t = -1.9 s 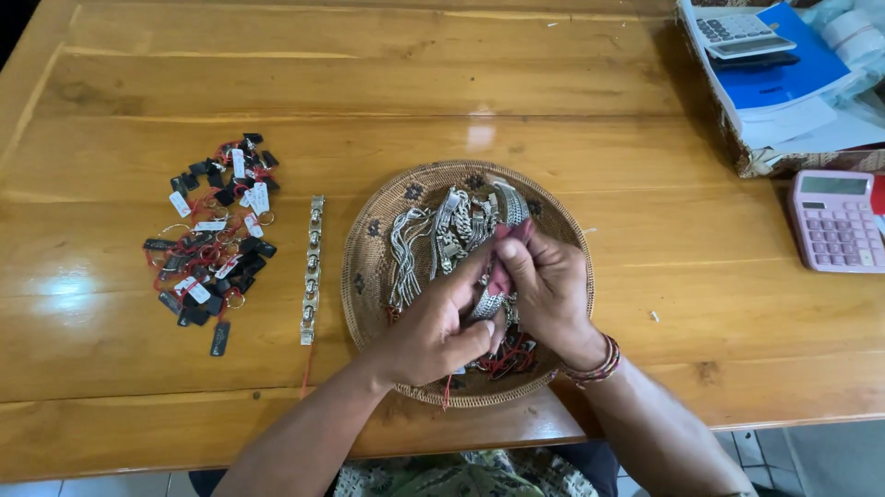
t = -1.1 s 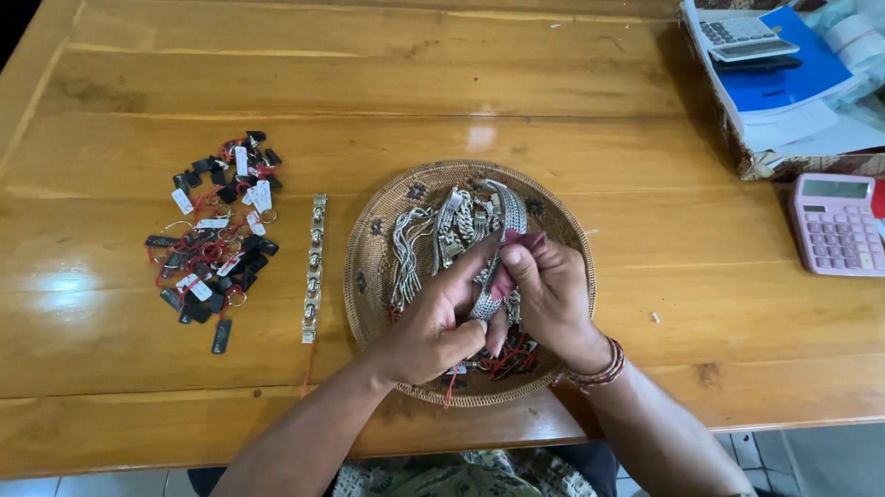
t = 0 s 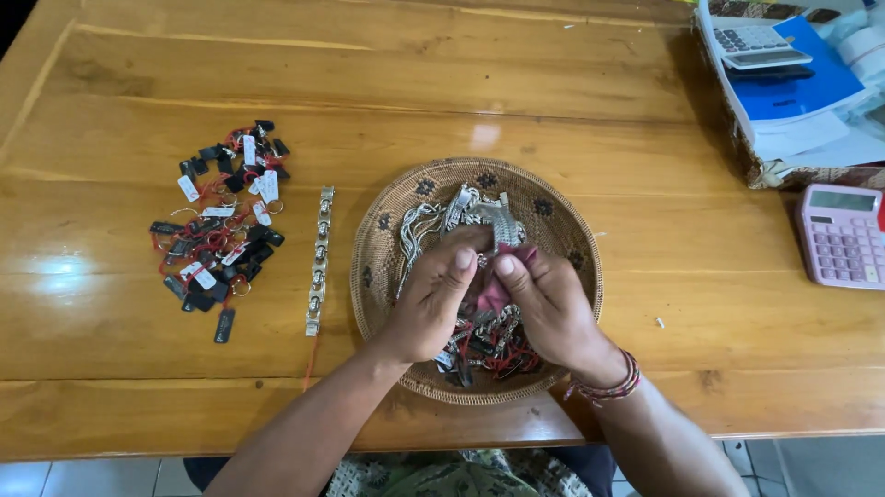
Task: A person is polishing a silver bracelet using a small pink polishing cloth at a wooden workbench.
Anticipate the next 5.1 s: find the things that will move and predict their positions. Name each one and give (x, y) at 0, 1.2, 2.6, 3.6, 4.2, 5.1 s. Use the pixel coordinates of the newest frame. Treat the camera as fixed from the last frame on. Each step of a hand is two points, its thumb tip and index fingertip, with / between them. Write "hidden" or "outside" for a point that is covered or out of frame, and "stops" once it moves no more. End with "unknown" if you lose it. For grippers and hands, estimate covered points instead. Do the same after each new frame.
wide silver mesh bracelet: (501, 237) (470, 224) (449, 225) (444, 220) (434, 218) (434, 213)
small pink polishing cloth: (499, 277) (495, 263) (485, 265) (471, 272) (480, 282) (480, 250)
left hand: (463, 248)/(514, 249) (496, 278)/(471, 177) (465, 251)/(470, 248) (459, 243)/(456, 190) (440, 226)/(420, 164) (448, 229)/(398, 149)
right hand: (500, 259)/(483, 295) (509, 242)/(490, 286) (474, 276)/(465, 301) (473, 284)/(464, 299) (471, 296)/(457, 298) (492, 266)/(488, 298)

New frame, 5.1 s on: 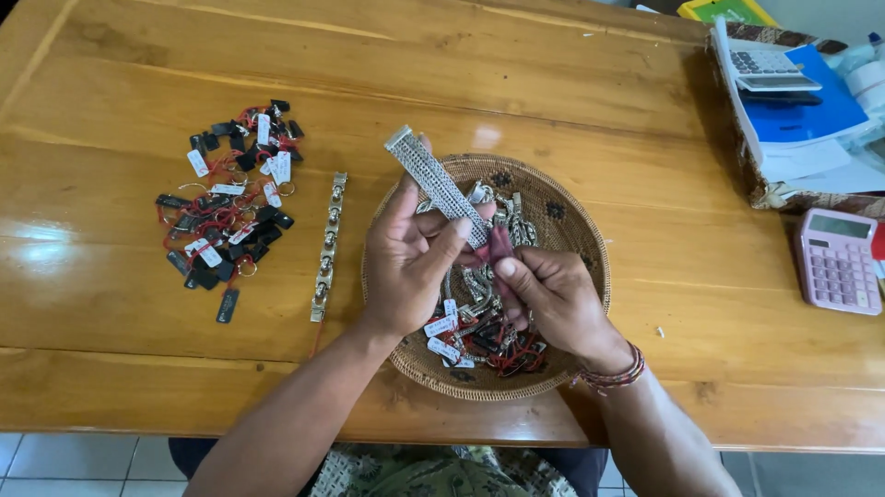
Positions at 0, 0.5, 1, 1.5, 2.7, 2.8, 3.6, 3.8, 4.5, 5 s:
wide silver mesh bracelet: (456, 206) (453, 212) (449, 211) (443, 210) (469, 230) (471, 231) (472, 245) (473, 241) (471, 238) (479, 243)
small pink polishing cloth: (496, 247) (494, 281) (498, 289) (495, 268) (508, 251) (499, 259) (499, 254) (501, 251) (499, 267) (508, 261)
left hand: (472, 223)/(428, 139) (457, 214)/(445, 156) (456, 218)/(416, 140) (451, 213)/(405, 138) (490, 252)/(461, 167) (483, 247)/(457, 164) (481, 237)/(502, 246) (474, 236)/(498, 235) (467, 234)/(495, 228) (489, 253)/(514, 240)
right hand: (508, 263)/(501, 295) (495, 293)/(477, 301) (497, 304)/(473, 284) (497, 282)/(473, 284) (510, 266)/(510, 290) (508, 275)/(502, 285) (500, 272)/(499, 286) (502, 270)/(502, 291) (491, 281)/(488, 284) (502, 274)/(497, 288)

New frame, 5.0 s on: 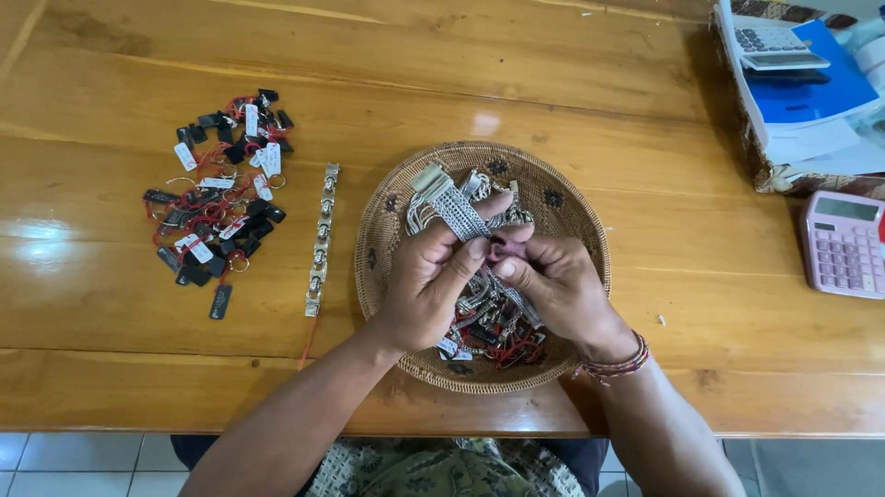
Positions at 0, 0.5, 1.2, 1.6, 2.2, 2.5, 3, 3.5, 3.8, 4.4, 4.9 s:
wide silver mesh bracelet: (473, 233) (473, 232) (492, 265) (471, 238) (462, 231) (466, 228) (465, 247) (467, 260) (466, 264) (460, 263) (452, 252)
small pink polishing cloth: (503, 251) (512, 240) (532, 223) (553, 201) (483, 264) (461, 259) (449, 305) (465, 282) (461, 295) (450, 300) (432, 332)
left hand: (483, 244)/(508, 230) (477, 240)/(503, 227) (508, 292)/(537, 234) (475, 210)/(509, 221) (460, 220)/(452, 254) (449, 216)/(468, 257) (459, 217)/(472, 251) (475, 217)/(489, 257) (482, 229)/(500, 262) (460, 221)/(487, 238) (448, 202)/(497, 211)
right hand: (498, 266)/(493, 280) (497, 260)/(494, 285) (510, 240)/(502, 242) (583, 197)/(551, 175) (502, 261)/(499, 255) (477, 252)/(473, 243) (472, 290)/(456, 289) (485, 265)/(460, 268) (469, 273)/(454, 278) (467, 285)/(456, 284) (450, 325)/(443, 317)

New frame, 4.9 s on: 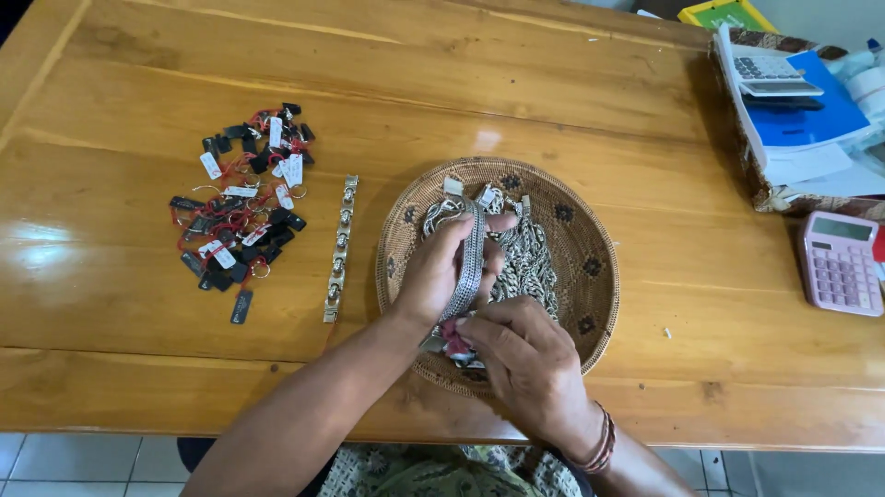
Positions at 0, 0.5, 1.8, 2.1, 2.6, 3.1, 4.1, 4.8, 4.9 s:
wide silver mesh bracelet: (472, 262) (463, 266) (486, 270) (487, 275) (493, 282) (492, 284) (481, 272) (462, 257) (462, 266)
small pink polishing cloth: (455, 338) (445, 345) (460, 322) (456, 346) (478, 326) (490, 294) (484, 353) hidden hidden
left hand: (470, 215)/(515, 224) (462, 211)/(512, 219) (416, 221)/(538, 199) (400, 222)/(539, 200) (410, 235)/(551, 214) (414, 243)/(548, 212) (457, 216)/(536, 188) (457, 202)/(514, 202) (475, 216)/(509, 216)
right hand: (472, 332)/(466, 324) (461, 336)/(458, 333) (479, 305)/(472, 308) (471, 324)/(466, 326) (488, 314)/(481, 318) (504, 288)/(505, 281) (511, 275)/(507, 272) (426, 454)/(428, 435) (430, 451)/(428, 428)

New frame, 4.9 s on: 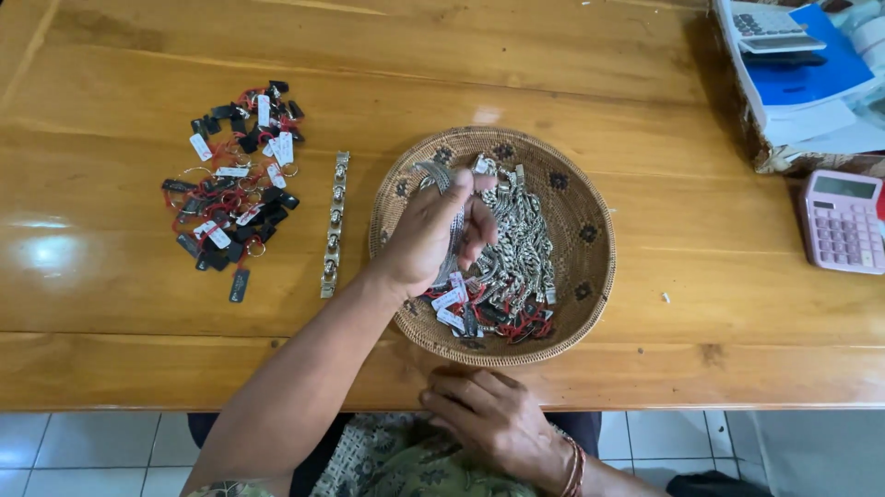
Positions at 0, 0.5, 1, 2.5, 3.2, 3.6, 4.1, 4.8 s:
wide silver mesh bracelet: (454, 232) (460, 217) (454, 238) (430, 237) (434, 255) (476, 269) (478, 273) (478, 199)
small pink polishing cloth: hidden hidden hidden hidden (494, 371) (472, 281) (478, 266) (472, 219)
left hand: (463, 179)/(500, 181) (480, 201)/(496, 209) (456, 225)/(468, 231) (429, 212)/(450, 210) (430, 198)/(475, 201) (446, 188)/(523, 164) (450, 195)/(537, 162) (426, 126)/(537, 106)
right hand: (429, 416)/(426, 394) (572, 365)/(574, 357) (596, 356)/(591, 358) (410, 352)/(408, 345) (514, 378)/(510, 364) (479, 272)/(476, 260) (490, 250)/(491, 239) (480, 216)/(481, 204)

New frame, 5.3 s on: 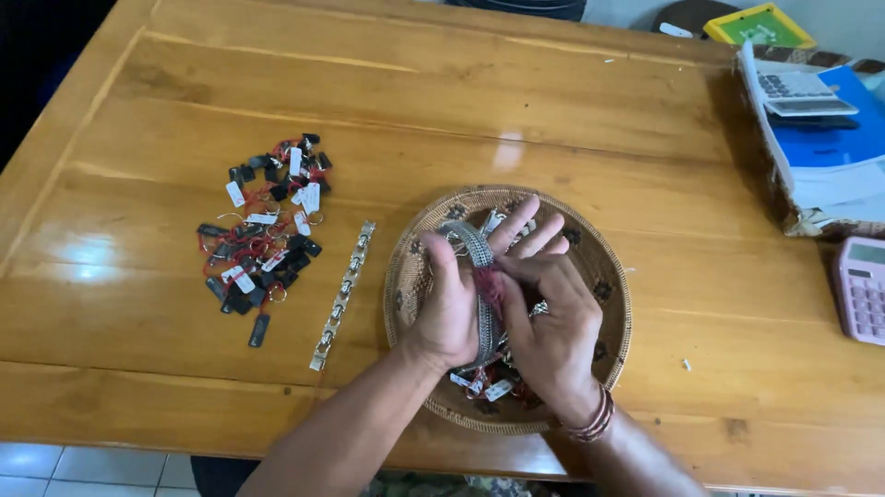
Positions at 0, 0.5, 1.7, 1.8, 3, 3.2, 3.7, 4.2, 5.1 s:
wide silver mesh bracelet: (487, 293) (487, 295) (498, 310) (492, 311) (490, 305) (504, 315) (508, 326) (507, 334) (353, 289)
small pink polishing cloth: (489, 286) (483, 328) (498, 298) (490, 319) (482, 334) (508, 273) (517, 275) (509, 244) (582, 314)
left hand: (420, 241)/(541, 204) (480, 234)/(505, 217) (488, 252)/(524, 201) (477, 248)/(519, 202) (484, 248)/(538, 204) (490, 258)/(551, 212) (498, 266)/(536, 283) (501, 246)/(559, 281) (261, 58)/(369, 131)
right hand: (499, 276)/(504, 261) (491, 327)/(500, 309) (511, 292)/(513, 284) (499, 310)/(500, 304) (491, 316)/(492, 315) (530, 254)/(522, 263) (535, 261)/(538, 257) (515, 268)/(514, 263) (598, 293)/(578, 286)

